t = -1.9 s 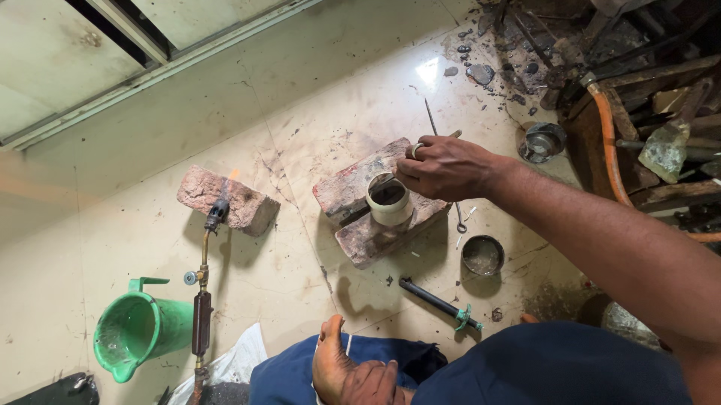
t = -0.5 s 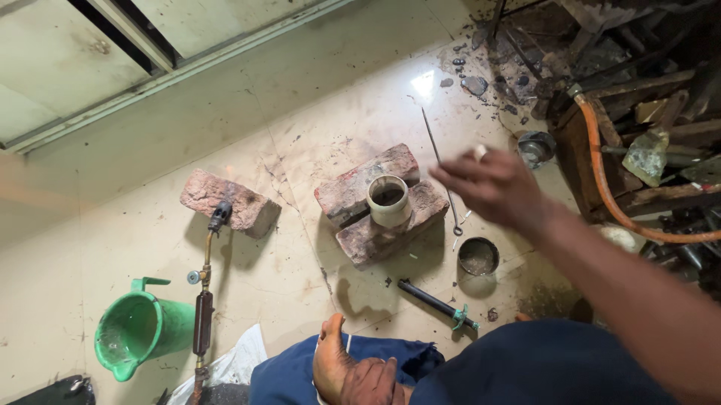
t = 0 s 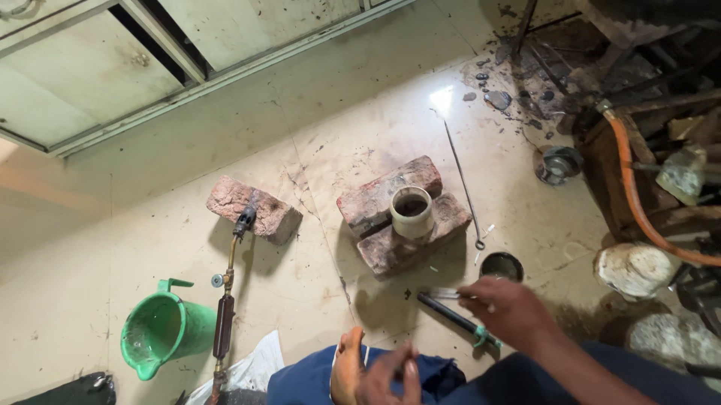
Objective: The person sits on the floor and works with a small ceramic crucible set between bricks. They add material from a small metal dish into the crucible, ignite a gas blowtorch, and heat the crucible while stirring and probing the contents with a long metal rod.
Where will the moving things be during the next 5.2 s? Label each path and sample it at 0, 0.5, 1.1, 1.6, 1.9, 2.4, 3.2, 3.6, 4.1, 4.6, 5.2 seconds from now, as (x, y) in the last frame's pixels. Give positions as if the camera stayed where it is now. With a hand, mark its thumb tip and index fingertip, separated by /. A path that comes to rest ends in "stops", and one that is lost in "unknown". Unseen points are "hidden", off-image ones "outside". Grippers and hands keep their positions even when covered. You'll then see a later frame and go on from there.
metal tweezers: (453, 295) (506, 192) (472, 216) (474, 216) (474, 216) (473, 215) (474, 216) (474, 214) (492, 203) (486, 202) (458, 205)
small whitish crucible: (411, 211) (411, 211) (414, 203) (418, 202) (419, 202) (420, 201) (424, 201) (426, 198) (430, 204) (433, 215) (444, 205)
left hand: (392, 338)/(382, 319) (382, 248)/(376, 236) (393, 252)/(383, 234) (405, 248)/(394, 228) (408, 247)/(396, 226) (410, 249)/(397, 227) (407, 249)/(394, 227) (408, 250)/(394, 227) (404, 251)/(389, 228) (388, 249)/(370, 226) (398, 243)/(378, 219)
right hand: (463, 304)/(457, 288) (474, 211)/(477, 198) (439, 240)/(454, 226) (444, 238)/(456, 227) (445, 238)/(455, 228) (445, 236)/(453, 223) (443, 241)/(451, 222) (443, 239)/(451, 221) (463, 225)/(470, 217) (469, 217)/(466, 208) (447, 221)/(445, 217)

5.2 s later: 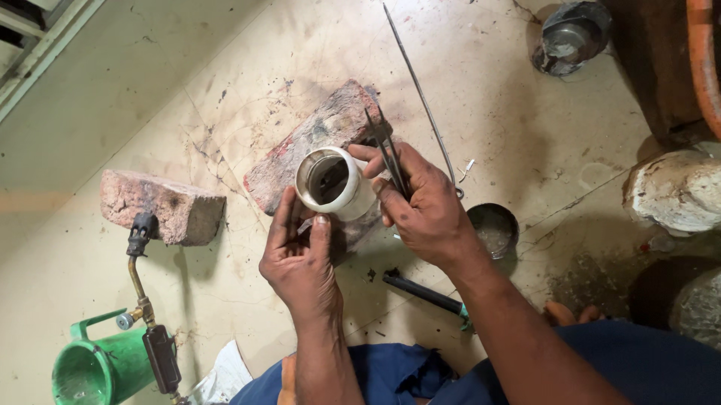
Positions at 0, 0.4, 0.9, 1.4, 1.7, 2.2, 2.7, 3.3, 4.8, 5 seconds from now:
metal tweezers: (388, 151) (389, 149) (393, 152) (392, 155) (392, 160) (388, 165) (388, 164) (386, 163) (432, 151) (441, 149)
right hand: (376, 179)/(371, 175) (375, 179)/(371, 176) (377, 182)/(375, 178) (374, 183)/(370, 180) (373, 186)/(370, 180) (370, 187)/(363, 178) (368, 186)/(361, 176) (368, 186)/(360, 178) (403, 160)/(399, 153) (409, 154)/(408, 147)

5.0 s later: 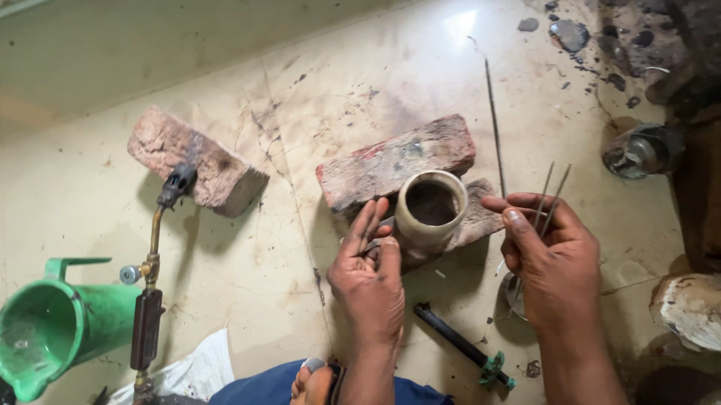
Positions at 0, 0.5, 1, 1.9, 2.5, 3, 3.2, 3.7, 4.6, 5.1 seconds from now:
metal tweezers: (544, 214) (538, 220) (527, 222) (517, 224) (520, 222) (522, 222) (524, 223) (526, 220) (490, 308) (462, 388)
small whitish crucible: (430, 208) (442, 207) (442, 208) (446, 209) (449, 210) (449, 210) (450, 210) (449, 210) (456, 216) (456, 216)
left hand: (393, 238)/(373, 203) (420, 232)/(408, 199) (416, 240)/(412, 205) (414, 249)/(416, 212) (415, 251)/(419, 212) (413, 253)/(415, 211) (412, 252)/(416, 211) (412, 254)/(415, 211) (432, 390)/(445, 363) (442, 393)/(441, 375)
right hand: (511, 208)/(510, 201) (498, 217)/(510, 202) (483, 225)/(498, 203) (475, 229)/(489, 205) (478, 228)/(490, 205) (477, 229)/(492, 206) (477, 230)/(492, 206) (480, 228)/(496, 205) (472, 315)/(480, 288) outside/(456, 371)

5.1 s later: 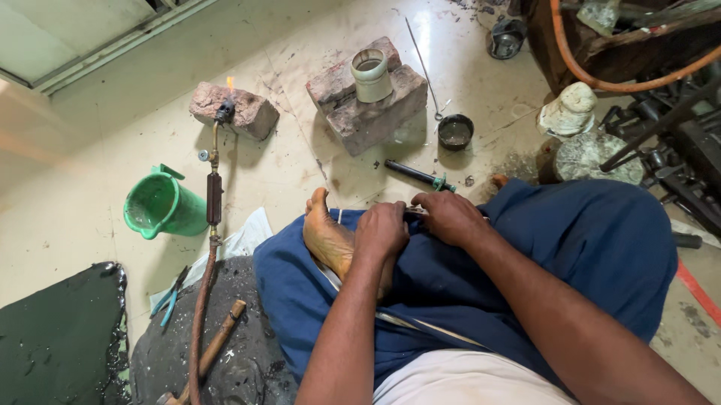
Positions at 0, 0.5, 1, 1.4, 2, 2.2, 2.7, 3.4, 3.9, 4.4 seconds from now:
metal tweezers: (416, 210) (415, 213) (427, 210) (441, 208) (450, 187) (466, 171) (405, 222) (405, 214) (487, 138) (491, 137)
left hand: (403, 219)/(402, 212) (404, 216)/(405, 201) (413, 207)/(409, 202) (424, 198)/(421, 187) (372, 182)/(330, 171) (362, 178)/(321, 173) (320, 183)/(307, 179) (337, 175)/(324, 167) (352, 172)/(337, 164) (359, 169)/(342, 163)
right hand: (418, 216)/(408, 198) (424, 217)/(414, 201) (431, 213)/(431, 204) (438, 212)/(437, 205) (450, 193)/(451, 181) (472, 175)/(469, 166) (420, 227)/(415, 222) (420, 221)/(419, 222) (497, 137)/(495, 133) (495, 140)/(496, 132)

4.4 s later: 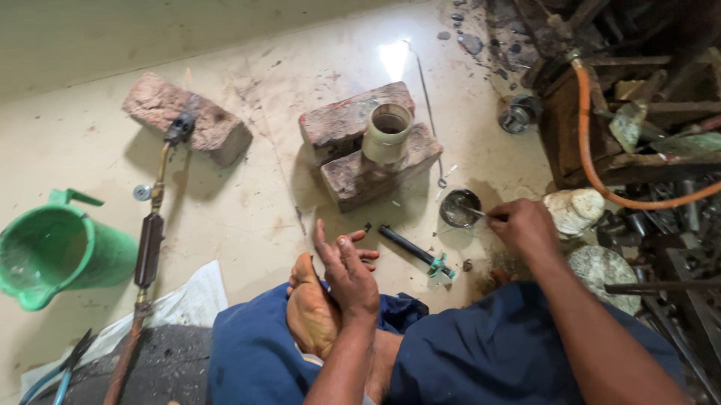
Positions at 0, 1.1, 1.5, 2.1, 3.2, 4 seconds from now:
metal tweezers: (482, 214) (409, 182) (394, 188) (396, 272) (386, 268) (380, 258)
brass gas blowtorch: (155, 202) (155, 202) (155, 202) (155, 202) (189, 255) (215, 293)
left hand: (343, 238)/(320, 219) (365, 230)/(338, 212) (367, 230)/(340, 214) (329, 247)/(314, 224) (214, 281)/(199, 293) (230, 316)/(228, 325)
right hand: (486, 219)/(488, 209) (429, 194)/(419, 184) (411, 198)/(404, 188) (404, 282)/(398, 269) (400, 278)/(398, 267) (396, 269)/(396, 260)

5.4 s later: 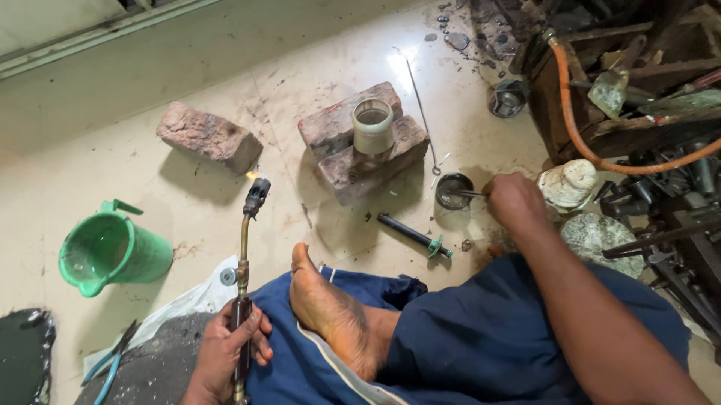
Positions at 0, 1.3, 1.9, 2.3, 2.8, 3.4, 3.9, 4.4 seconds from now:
metal tweezers: (471, 194) hidden hidden hidden hidden hidden (417, 274) (402, 268)
brass gas blowtorch: (242, 285) (358, 274) (360, 286) (363, 282) (361, 283) (361, 285) (359, 291) (360, 296)
left hand: (257, 313)/(259, 316) (371, 304)/(357, 287) (374, 310)/(367, 303) (369, 320)/(364, 302) (366, 330)/(364, 317) (366, 327)/(363, 308) (375, 322)/(357, 304) (374, 327)/(360, 308)
right hand: (493, 196)/(484, 192) (360, 289)/(359, 253) (355, 261)/(356, 254) (356, 264)/(356, 258) (354, 270)/(360, 264) (347, 276)/(356, 268) (426, 233)/(424, 224) (415, 267)/(415, 264)

